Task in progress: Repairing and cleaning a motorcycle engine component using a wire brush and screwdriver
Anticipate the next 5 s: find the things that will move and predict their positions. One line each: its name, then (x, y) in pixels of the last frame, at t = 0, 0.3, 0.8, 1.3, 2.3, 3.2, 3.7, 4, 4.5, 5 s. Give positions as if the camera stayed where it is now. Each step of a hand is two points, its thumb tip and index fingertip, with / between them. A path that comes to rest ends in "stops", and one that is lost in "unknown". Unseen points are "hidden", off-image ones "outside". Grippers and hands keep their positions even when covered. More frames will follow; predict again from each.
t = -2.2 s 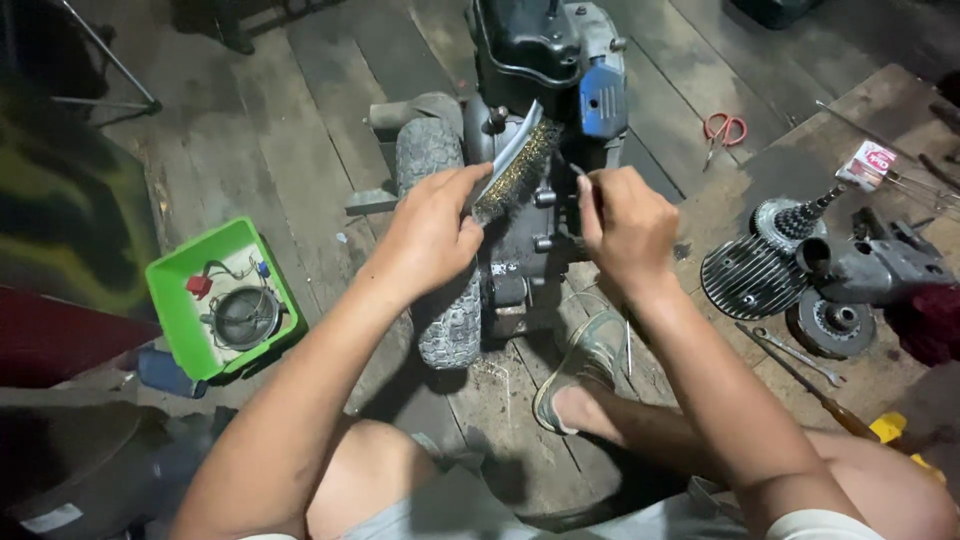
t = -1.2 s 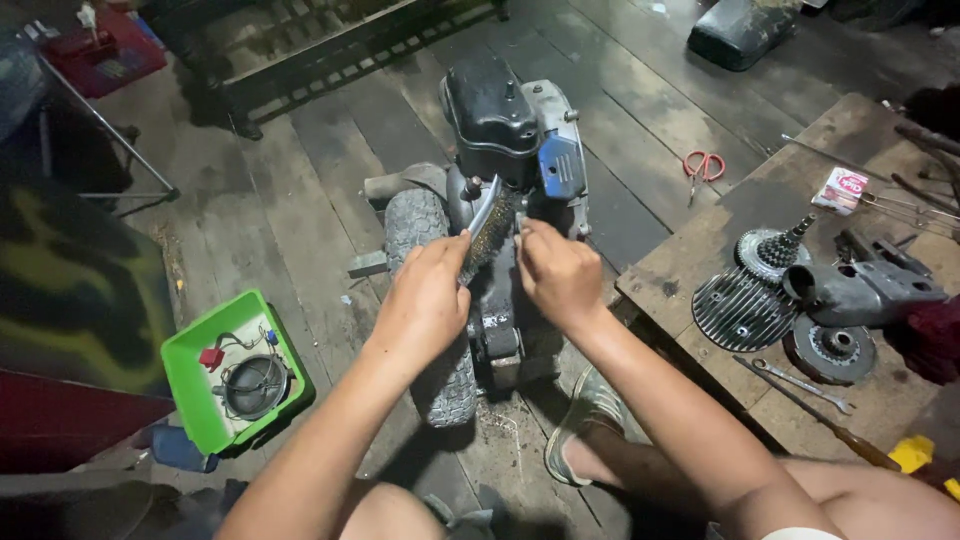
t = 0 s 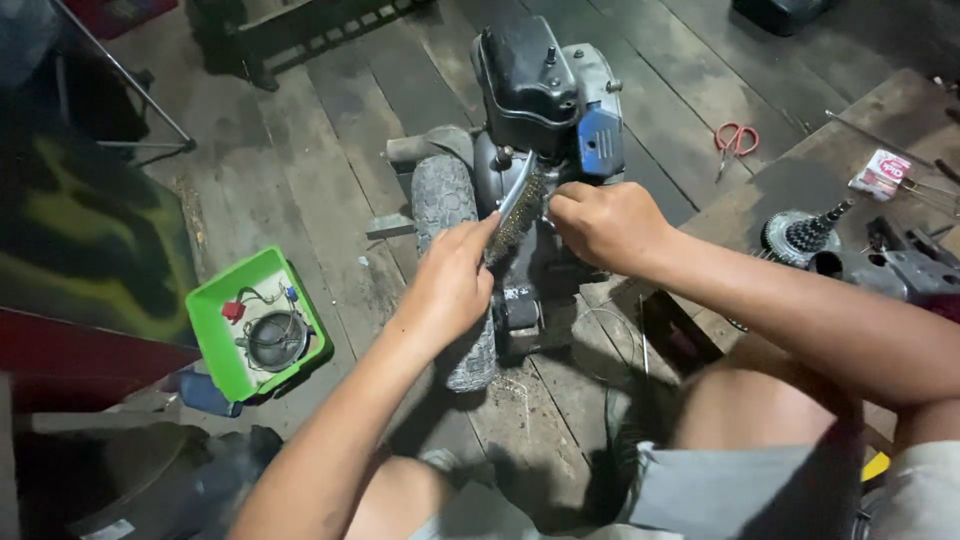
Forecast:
wire brush with red handle: (498, 240) (493, 245) (492, 248) (516, 246) (495, 324) (495, 339) (482, 298) (442, 235) (470, 256) (469, 257)
metal screwdriver: (550, 207) (545, 219) (538, 238) (528, 266) (521, 283) (531, 291) (538, 286) (558, 293) (534, 300) (539, 298)
left hand: (478, 270)/(498, 217) (476, 278)/(497, 221) (470, 273)/(495, 224) (485, 288)/(511, 251) (502, 309)/(500, 313) (503, 337)/(498, 332) (479, 305)/(493, 283) (430, 246)/(430, 219) (458, 266)/(456, 254) (459, 269)/(453, 258)
right hand: (564, 216)/(558, 209) (561, 233)/(557, 227) (555, 249)/(556, 250) (538, 274)/(544, 267) (530, 280)/(533, 276) (545, 289)/(545, 284) (552, 283)/(554, 281) (590, 291)/(583, 288) (567, 311)/(548, 295) (580, 320)/(553, 292)

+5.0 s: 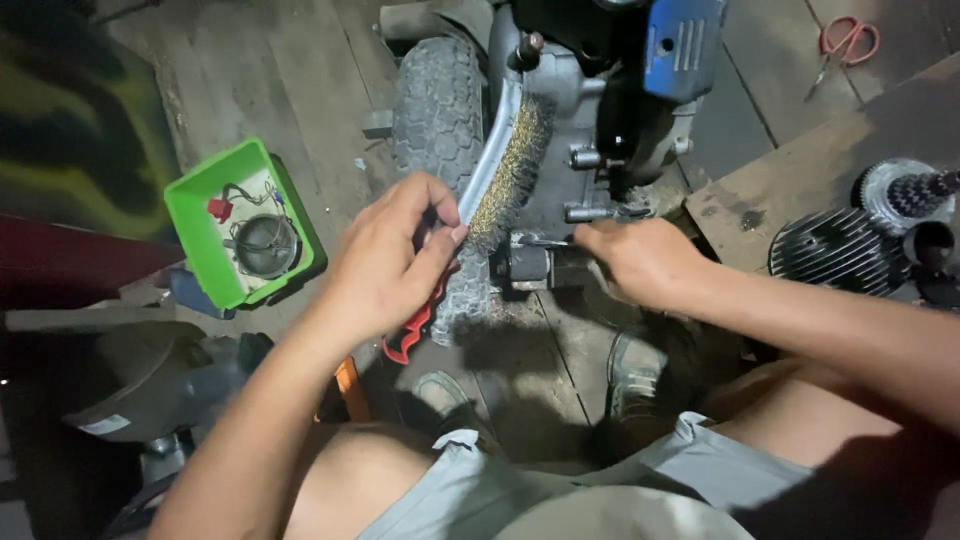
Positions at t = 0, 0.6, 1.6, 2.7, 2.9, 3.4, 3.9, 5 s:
wire brush with red handle: (470, 220) (483, 242) (479, 227) stops
metal screwdriver: (567, 241) (569, 235) (595, 243) (559, 249) (556, 242) (565, 240) (573, 239) (559, 242)
left hand: (456, 237)/(449, 221) (471, 253)/(460, 242) (464, 235)/(445, 237) (471, 237)/(458, 226) (469, 235)/(456, 224) (464, 238)/(448, 229) (467, 240)/(455, 226) (459, 238)/(445, 231)
right hand: (613, 273)/(585, 236) (601, 252)/(581, 232) (643, 258)/(611, 236) (596, 257)/(580, 253) (591, 260)/(575, 247) (618, 265)/(589, 246) (631, 250)/(599, 237) (614, 258)/(591, 250)

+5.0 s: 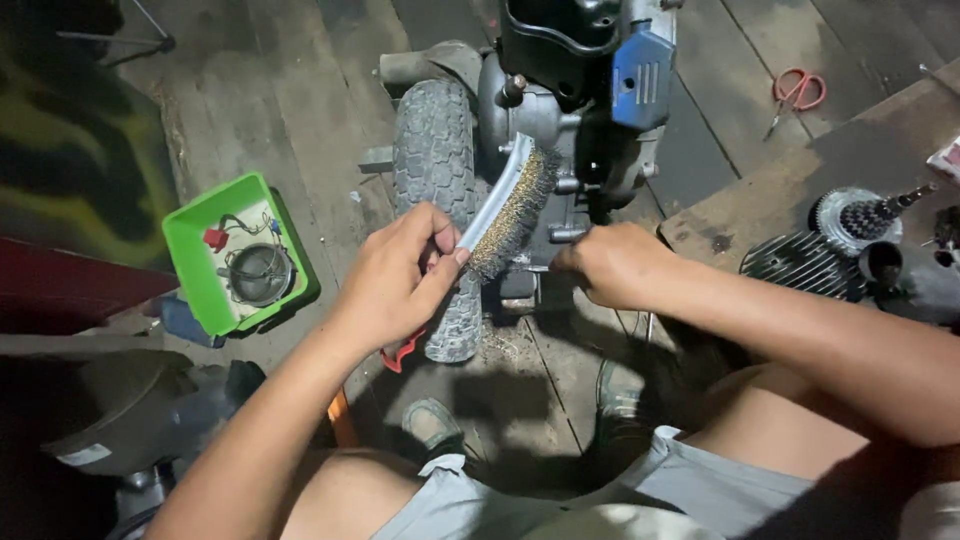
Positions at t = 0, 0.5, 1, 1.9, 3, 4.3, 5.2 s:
metal screwdriver: (545, 268) (555, 263) (557, 265) (542, 269) (548, 279) (554, 273) (555, 286)
left hand: (454, 258)/(442, 252) (455, 257)/(443, 251) (459, 254)/(443, 248) (458, 249)/(440, 247) (458, 245)/(441, 243) stops
right hand: (595, 283)/(574, 276) (602, 272)/(595, 264) (595, 269)/(601, 270) (583, 279)/(563, 261) (576, 288)/(569, 282) (587, 288)/(578, 277) (589, 298)/(580, 287)

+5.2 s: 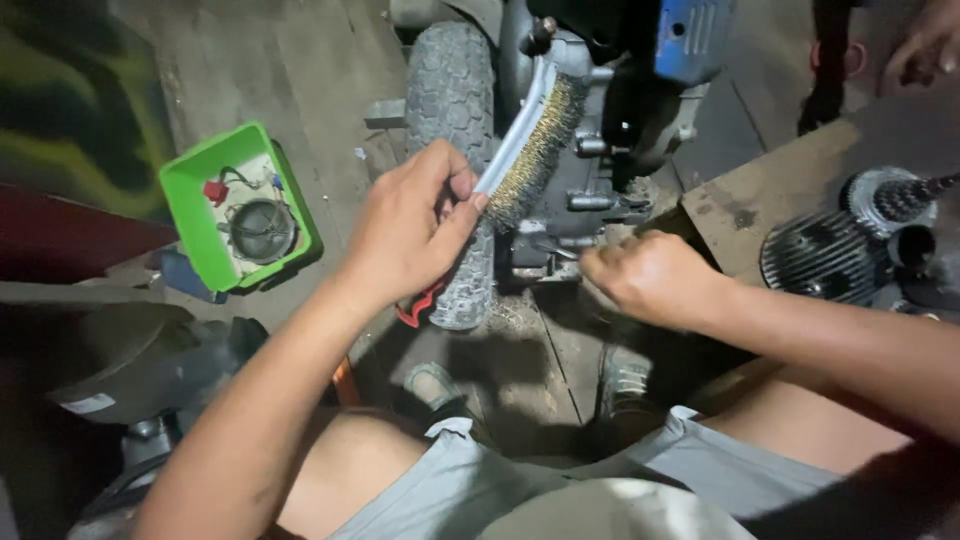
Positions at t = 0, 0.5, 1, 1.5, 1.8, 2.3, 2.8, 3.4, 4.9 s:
left hand: (479, 200)/(461, 195) (480, 203)/(463, 196) (477, 207)/(462, 202) (481, 210)/(465, 205) (483, 211)/(468, 203) (481, 208)/(466, 203) (482, 213)/(464, 207) (482, 215)/(464, 207) (474, 217)/(456, 214)
right hand: (608, 271)/(599, 259) (593, 251)/(611, 247) (590, 250)/(610, 250) (580, 247)/(597, 249) (592, 253)/(610, 255) (572, 258)/(588, 263) (587, 249)/(601, 252) (586, 242)/(603, 244) (580, 250)/(600, 261)

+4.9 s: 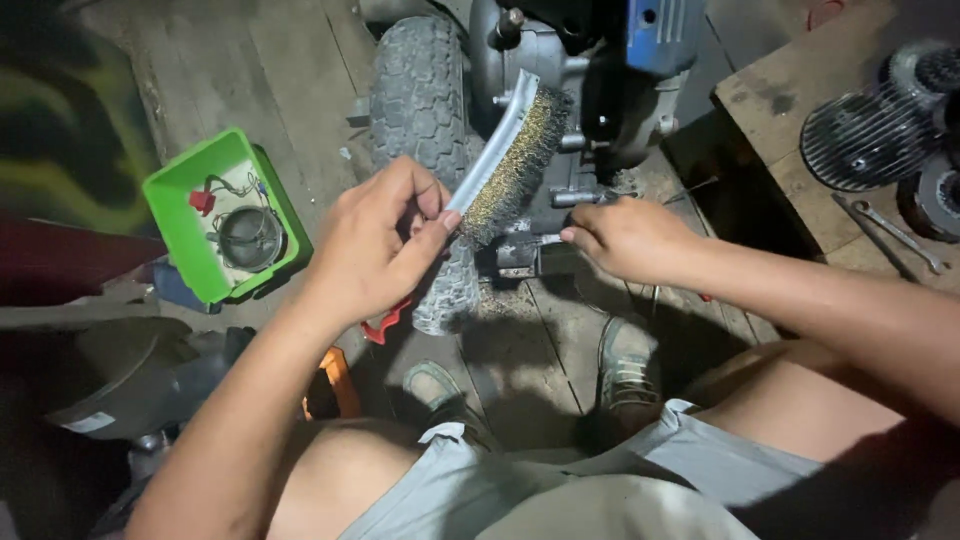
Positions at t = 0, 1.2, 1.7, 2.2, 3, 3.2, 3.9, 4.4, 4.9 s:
wire brush with red handle: (461, 213) (472, 211) (475, 209) (471, 206) (468, 210) (490, 348) (549, 340) (543, 318) (514, 324)
metal screwdriver: (557, 239) (557, 227) (565, 209) (573, 226) (559, 237) (559, 237) (555, 231) (558, 229) hidden
left hand: (445, 219)/(425, 218) (456, 223)/(439, 217) (458, 222)/(447, 206) (454, 217)/(443, 201) (451, 229)/(441, 215) (474, 376)/(481, 366) (562, 333)/(555, 343) (548, 319)/(552, 312) (533, 306)/(539, 296)
right hand: (571, 236)/(594, 245) (572, 223)/(590, 230) (579, 203)/(597, 210) (587, 223)/(601, 227) (575, 224)/(582, 223) (570, 225)/(581, 224) (574, 231)/(574, 220) (576, 226)/(571, 204) (522, 204)/(501, 198)

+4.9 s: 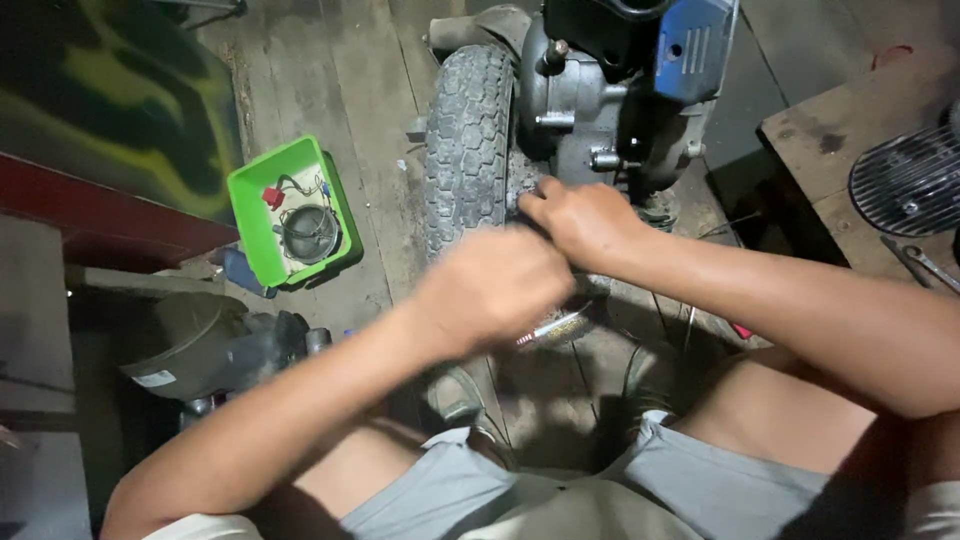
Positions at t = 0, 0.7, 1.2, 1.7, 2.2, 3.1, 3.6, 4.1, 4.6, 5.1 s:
left hand: (556, 291)/(562, 283) (494, 188)/(467, 138) (488, 189)/(461, 137) (515, 215)/(520, 200) (491, 181)/(529, 169) (509, 202)/(522, 179) (505, 199)/(517, 176) (510, 193)/(526, 137) (518, 193)/(531, 140) (518, 192)/(531, 141)
right hand: (556, 212)/(538, 206) (536, 203)/(536, 212) (544, 207)/(537, 208) (520, 214)/(519, 208) (519, 226)/(517, 228) (533, 227)/(521, 227) (534, 220)/(525, 218) (542, 195)/(539, 184) (544, 204)/(535, 185) (541, 203)/(538, 190)

